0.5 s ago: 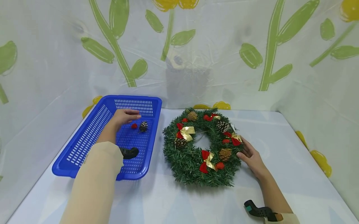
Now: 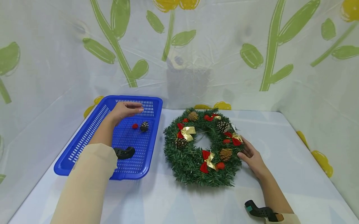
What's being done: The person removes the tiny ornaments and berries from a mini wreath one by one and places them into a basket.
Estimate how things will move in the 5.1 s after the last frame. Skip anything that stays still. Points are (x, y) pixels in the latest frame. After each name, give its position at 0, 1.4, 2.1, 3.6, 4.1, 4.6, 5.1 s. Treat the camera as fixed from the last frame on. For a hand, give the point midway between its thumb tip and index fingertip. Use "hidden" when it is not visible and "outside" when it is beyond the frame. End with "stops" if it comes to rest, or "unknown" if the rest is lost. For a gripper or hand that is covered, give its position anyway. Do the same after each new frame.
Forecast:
left hand: (140, 108) (165, 98) (181, 115) (189, 138) (185, 139) stops

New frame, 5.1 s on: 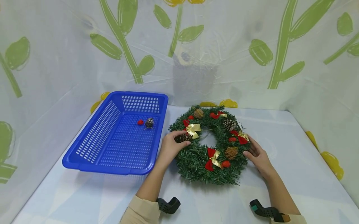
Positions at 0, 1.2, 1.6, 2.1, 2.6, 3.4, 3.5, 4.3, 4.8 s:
dark brown pine cone: (184, 138) (193, 136) (191, 135) (193, 131) (194, 132) (189, 132) (187, 130) (171, 122) (158, 117)
left hand: (188, 137) (197, 137) (196, 135) (199, 131) (200, 134) (192, 136) (189, 135) (173, 126) (159, 119)

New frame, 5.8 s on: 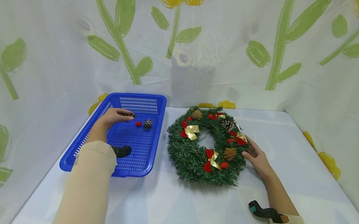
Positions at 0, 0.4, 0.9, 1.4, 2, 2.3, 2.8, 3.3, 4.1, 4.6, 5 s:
left hand: (131, 116) (125, 116) (126, 119) (127, 120) (124, 111) (129, 105) (140, 100) (152, 98) (175, 97) (197, 101) (219, 118)

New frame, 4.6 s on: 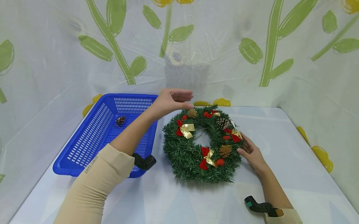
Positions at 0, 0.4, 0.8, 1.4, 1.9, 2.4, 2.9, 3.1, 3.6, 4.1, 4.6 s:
red-orange berry ornament: (220, 162) (220, 162) (220, 162) (220, 162) (220, 162) (220, 162) (219, 162) (218, 162) (219, 161) (220, 156) (218, 150)
left hand: (191, 99) (213, 115) (230, 136) (235, 155) (231, 162) (227, 165) (223, 164) (222, 163) (222, 163) (223, 157) (221, 152)

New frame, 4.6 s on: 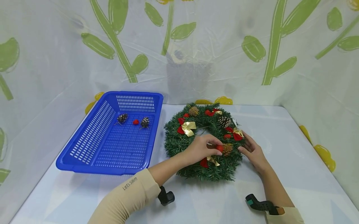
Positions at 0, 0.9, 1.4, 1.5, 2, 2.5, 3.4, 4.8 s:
red-orange berry ornament: (219, 149) (220, 135) (216, 135) (215, 137) (206, 136) (199, 136) (177, 127) (140, 116)
left hand: (222, 150) (223, 137) (218, 137) (218, 139) (209, 138) (200, 139) (177, 127) (139, 117)

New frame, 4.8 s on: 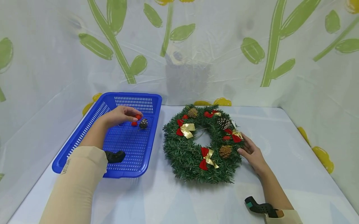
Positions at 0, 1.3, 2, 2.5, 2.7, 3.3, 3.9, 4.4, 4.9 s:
red-orange berry ornament: (139, 117) (126, 124) (124, 127) stops
left hand: (138, 119) (125, 125) (123, 127) (122, 124) (123, 122) (128, 117) (133, 110) (142, 105) (154, 110)

